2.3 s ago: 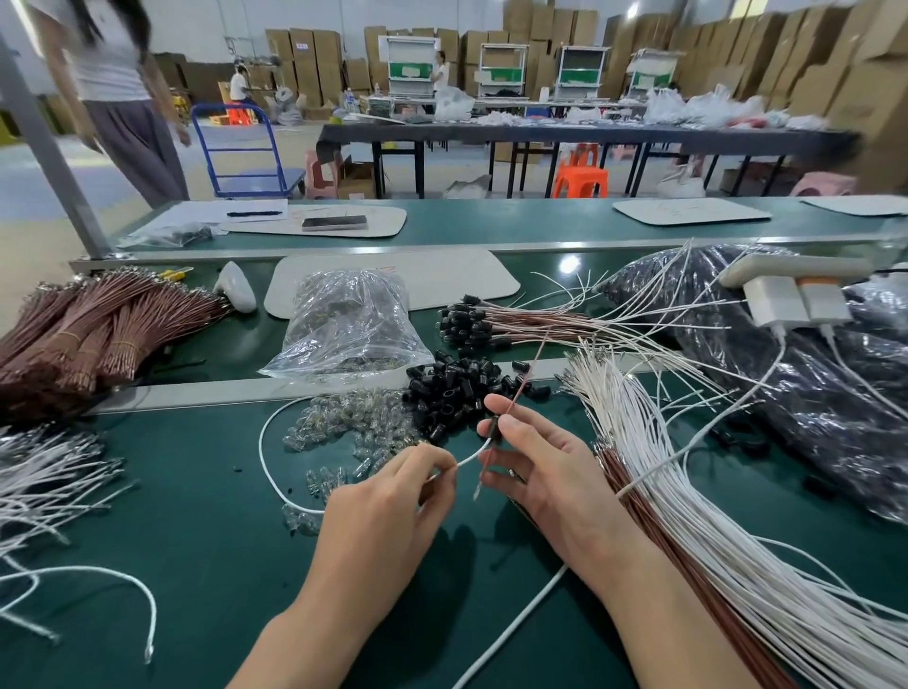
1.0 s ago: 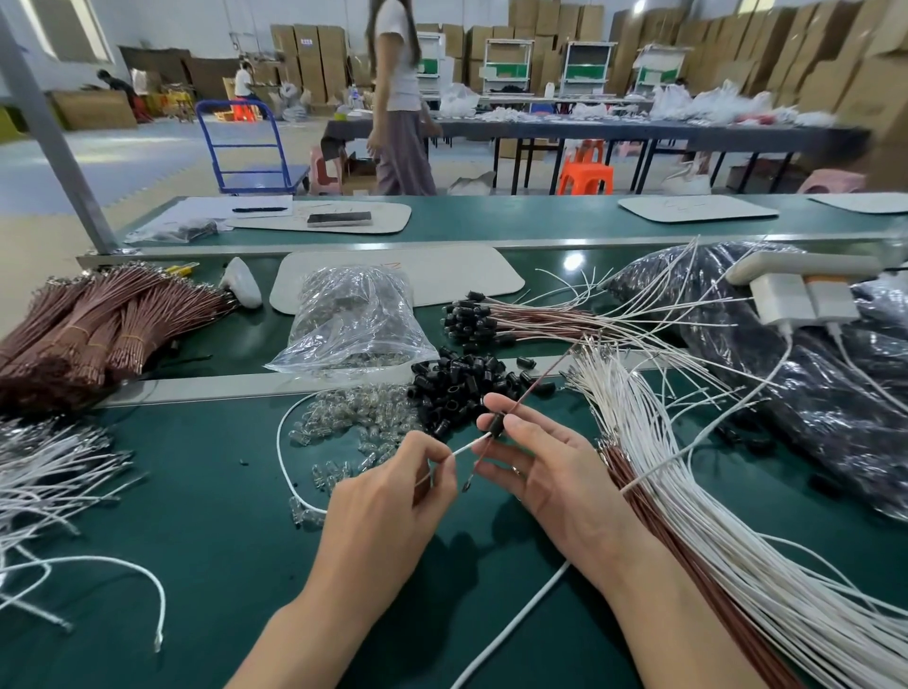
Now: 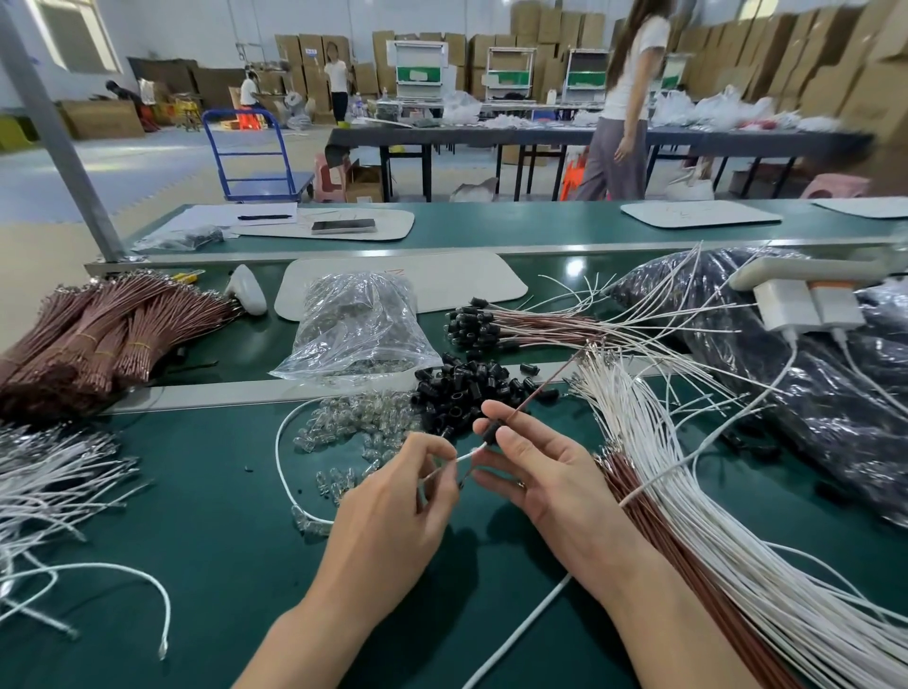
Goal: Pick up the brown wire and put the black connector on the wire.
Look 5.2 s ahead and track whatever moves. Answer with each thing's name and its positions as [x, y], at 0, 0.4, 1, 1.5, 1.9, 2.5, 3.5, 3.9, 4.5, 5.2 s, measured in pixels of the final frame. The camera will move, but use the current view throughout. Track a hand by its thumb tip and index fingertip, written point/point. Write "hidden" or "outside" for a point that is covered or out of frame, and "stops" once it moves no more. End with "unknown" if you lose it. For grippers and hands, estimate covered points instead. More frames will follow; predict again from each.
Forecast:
brown wire: [514, 413] [511, 413] [500, 416] [502, 420] [507, 424] [510, 431] [519, 432] [520, 439] [528, 440] [520, 429]
black connector: [490, 432] [482, 437] [472, 443] [468, 446] [468, 441] [465, 443] [467, 448] [465, 450] [470, 453] [474, 447]
left hand: [460, 473]/[453, 471] [463, 476]/[452, 481] [454, 466]/[445, 473] [451, 464]/[443, 472] [443, 457]/[439, 472] [433, 448]/[434, 465] [451, 463]/[444, 471] [449, 462]/[445, 471] [453, 466]/[452, 474] [457, 467]/[448, 479]
right hand: [498, 433]/[479, 408] [491, 440]/[472, 411] [478, 448]/[455, 423] [474, 453]/[458, 425] [473, 451]/[459, 421] [471, 453]/[456, 419] [471, 452]/[455, 430] [470, 458]/[453, 432] [475, 461]/[459, 437] [481, 454]/[464, 428]

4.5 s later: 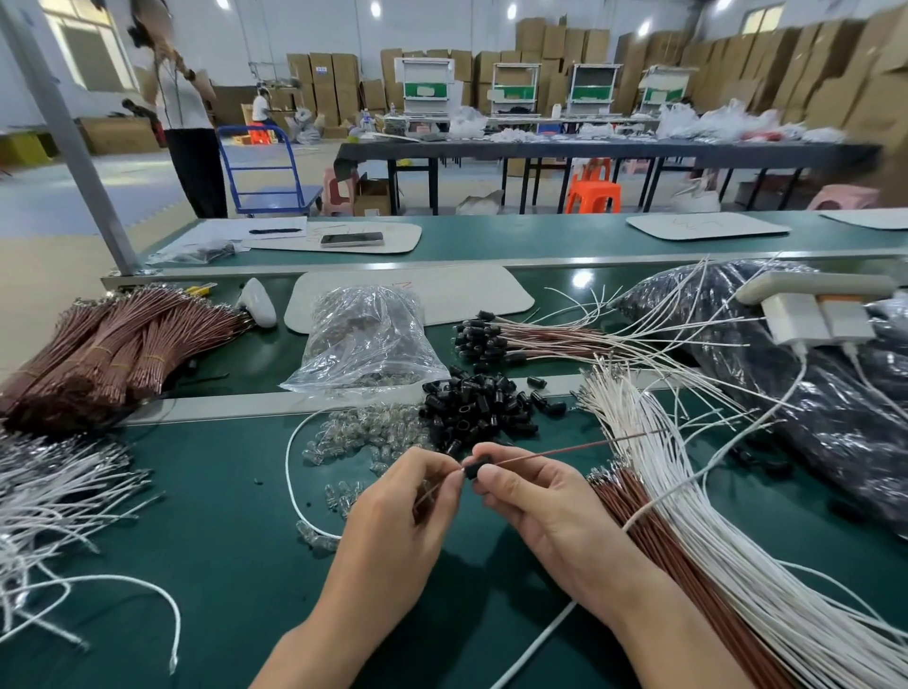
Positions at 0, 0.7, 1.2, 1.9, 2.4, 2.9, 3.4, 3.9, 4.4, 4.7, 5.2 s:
brown wire: [536, 455] [528, 444] [530, 448] [530, 441] [507, 441] [512, 444] [531, 442] [531, 452] [529, 454] [525, 454] [514, 455]
black connector: [478, 467] [482, 461] [479, 465] [479, 461] [475, 464] [472, 465] [474, 464] [467, 463] [472, 474] [470, 473] [457, 461]
left hand: [461, 480]/[461, 488] [465, 481]/[456, 493] [466, 485]/[460, 492] [467, 482]/[459, 491] [467, 491]/[453, 502] [466, 484]/[453, 492] [464, 483]/[460, 485] [468, 487]/[464, 466] [470, 484]/[462, 471] [464, 481]/[458, 469] [453, 472]/[448, 457]
right hand: [484, 476]/[467, 451] [489, 469]/[472, 443] [482, 472]/[469, 446] [487, 467]/[468, 439] [479, 460]/[452, 447] [477, 461]/[451, 445] [479, 461]/[457, 439] [483, 463]/[471, 449] [486, 470]/[481, 469] [498, 459]/[493, 459] [512, 434]/[483, 444]

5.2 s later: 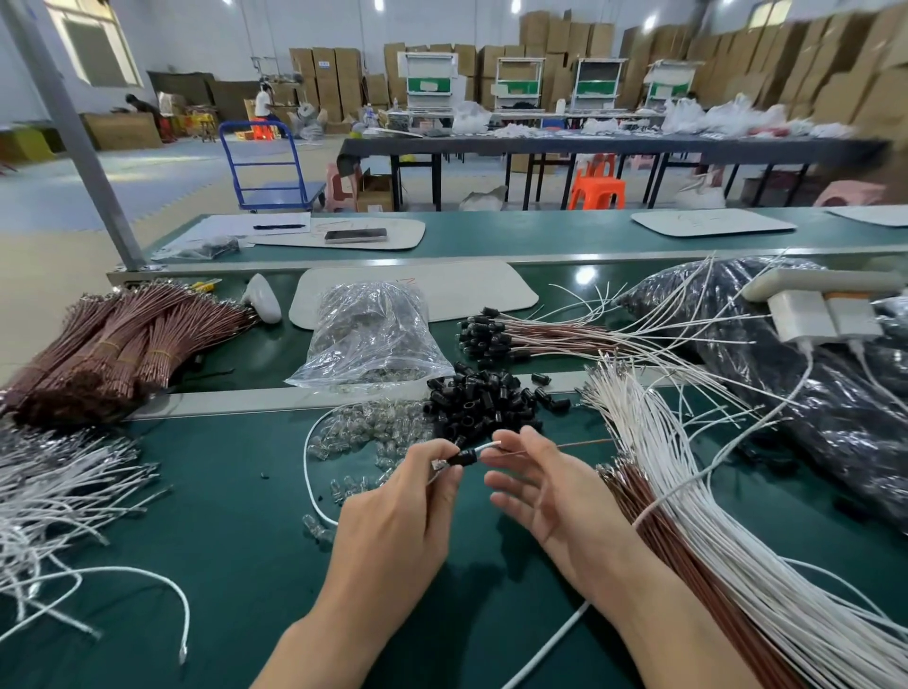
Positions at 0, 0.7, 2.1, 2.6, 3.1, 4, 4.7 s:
brown wire: [519, 452] [550, 442] [538, 446] [538, 449] [503, 426] [422, 367] [428, 364]
white wire: [306, 475] [309, 480] [316, 490] [331, 486] [542, 405] [556, 366] [587, 352]
black connector: [463, 457] [468, 463] [468, 467] [464, 465] [400, 428] [343, 404] [409, 432]
left hand: [459, 469]/[454, 453] [465, 473]/[457, 457] [470, 480]/[463, 461] [458, 476]/[457, 457] [393, 440]/[391, 419] [335, 412]/[352, 420] [404, 434]/[432, 447]
right hand: [517, 430]/[488, 441] [505, 444]/[497, 439] [485, 457]/[473, 448] [537, 427]/[514, 429] [652, 393]/[636, 392] [728, 389]/[652, 378] [689, 396]/[637, 376]

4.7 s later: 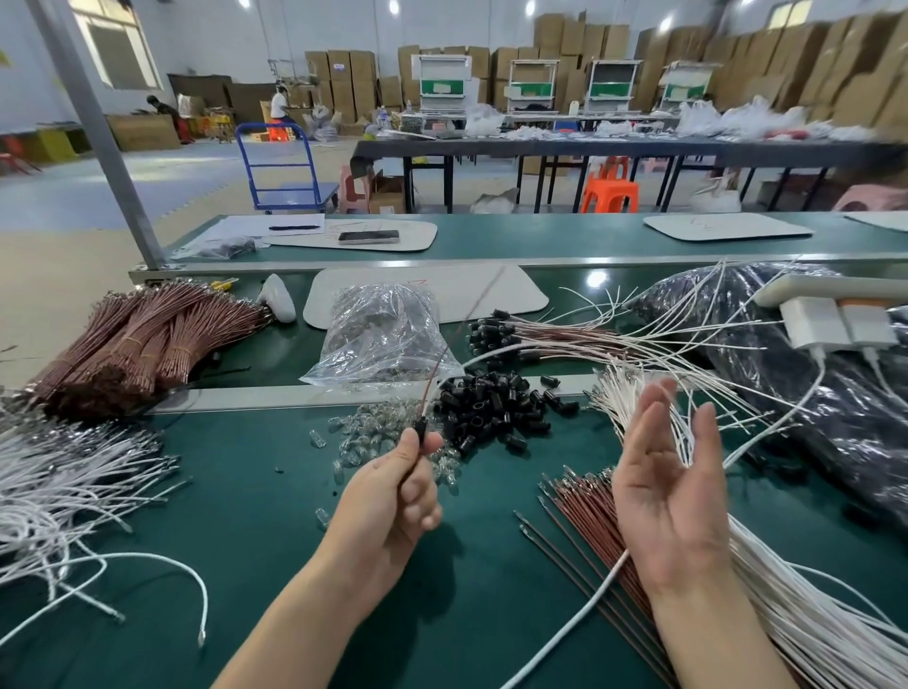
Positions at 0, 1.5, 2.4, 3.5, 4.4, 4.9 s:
brown wire: [440, 364] [551, 432] [573, 440] [576, 434] [565, 433] [559, 431]
white wire: [596, 354] [633, 468] [647, 469] [664, 470] [664, 471] [656, 479]
black connector: [420, 429] [475, 460] [502, 453] [527, 441] [527, 446] [534, 447]
left hand: [416, 431]/[442, 445] [472, 466]/[484, 477] [467, 466]/[479, 474] [464, 473]/[480, 476] [457, 472]/[466, 472] [466, 483]/[475, 484]
right hand: [697, 399]/[645, 379] [514, 440]/[501, 427] [498, 452]/[495, 436] [498, 451]/[502, 430] [494, 455]/[492, 431] [514, 442]/[496, 444]

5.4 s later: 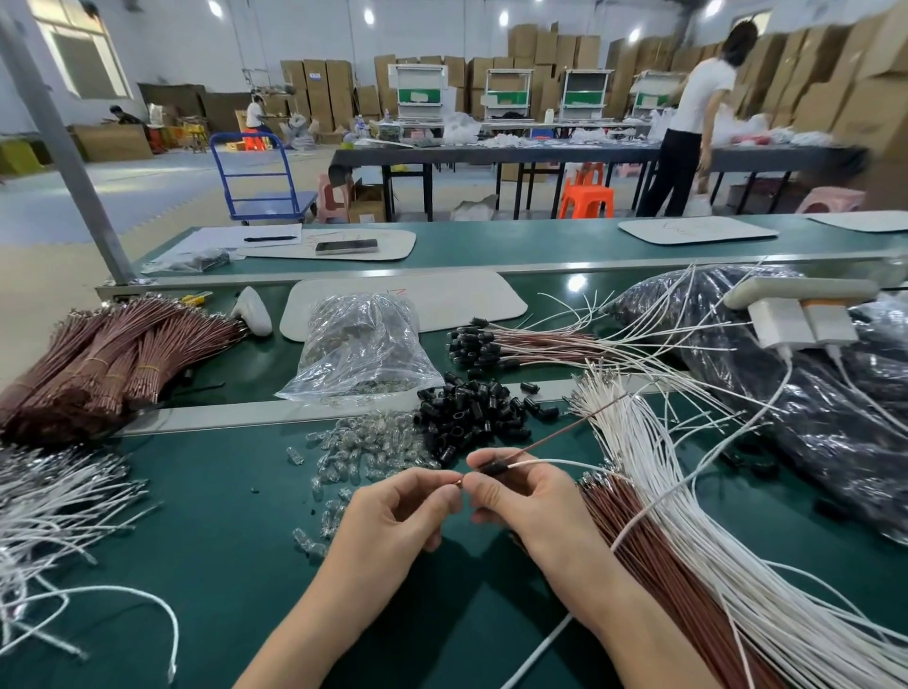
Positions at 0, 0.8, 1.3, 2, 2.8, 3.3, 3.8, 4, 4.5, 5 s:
brown wire: [545, 439] [550, 434] [548, 436] [532, 437] [526, 439] [547, 436] [550, 438] [549, 438] [546, 442] [544, 445]
white wire: [638, 486] [637, 486] [635, 487] [626, 491] [619, 492] [633, 486] [633, 491] [632, 491] [622, 502] [615, 502]
small clear plastic insert: hidden hidden hidden hidden hidden hidden hidden [406, 486] [452, 473] [455, 477]
left hand: [452, 491]/[465, 490] [450, 487]/[460, 501] [449, 487]/[455, 508] [454, 501]/[456, 523] [454, 496]/[459, 511] [396, 483]/[386, 463] [410, 503]/[405, 498] [417, 486]/[414, 497] [447, 481]/[451, 473] [453, 487]/[453, 477]
right hand: [462, 481]/[463, 466] [473, 466]/[473, 443] [471, 464]/[469, 442] [477, 465]/[456, 454] [457, 489]/[449, 453] [483, 473]/[478, 439] [479, 474]/[472, 446] [481, 473]/[473, 445] [473, 469]/[467, 440] [473, 469]/[471, 441]

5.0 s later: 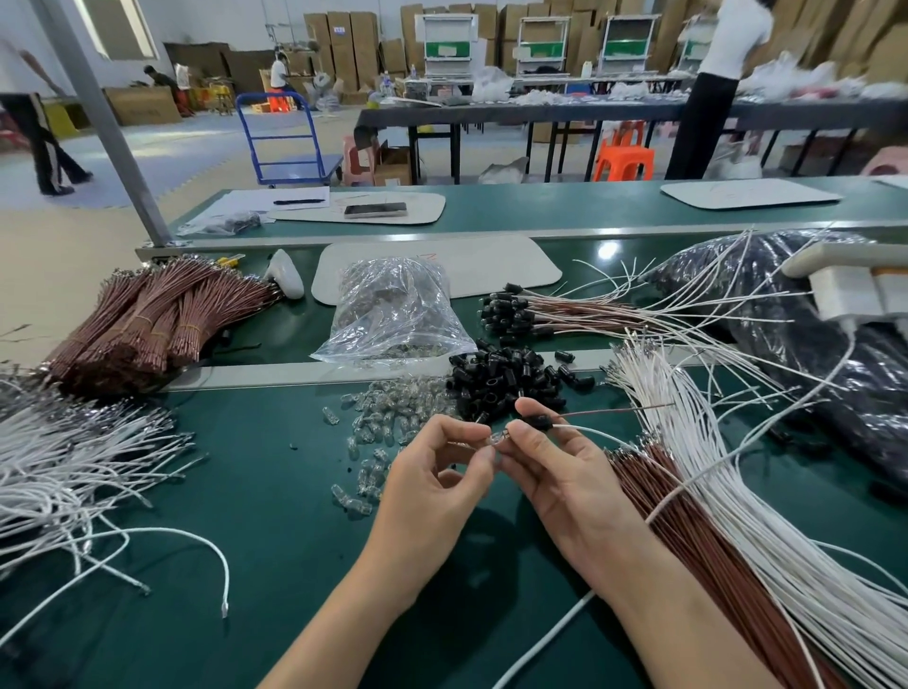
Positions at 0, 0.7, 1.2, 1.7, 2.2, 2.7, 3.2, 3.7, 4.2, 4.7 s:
brown wire: [585, 412] [589, 417] [591, 417] [586, 419] [587, 422] [586, 422] [589, 420] [570, 402] [563, 397] [570, 406]
white wire: [660, 472] [661, 473] [660, 470] [651, 470] [651, 473] [650, 474] [655, 472] [644, 465] [643, 458] [647, 466]
black connector: [536, 423] [536, 426] [537, 426] [530, 432] [530, 434] [529, 431] [534, 432] [514, 418] [502, 430] [494, 439]
left hand: [490, 450]/[490, 441] [493, 455]/[493, 442] [496, 452]/[502, 436] [497, 458]/[489, 449] [500, 459]/[495, 444] [494, 452]/[491, 440] [502, 456]/[491, 437] [479, 442]/[472, 437] [489, 451]/[483, 444] [482, 456]/[480, 444]
right hand: [511, 434]/[508, 406] [512, 435]/[510, 411] [510, 437]/[510, 411] [503, 444]/[501, 419] [505, 439]/[504, 418] [504, 436]/[498, 417] [505, 441]/[504, 421] [530, 406]/[502, 410] [515, 421]/[490, 415] [509, 425]/[483, 422]

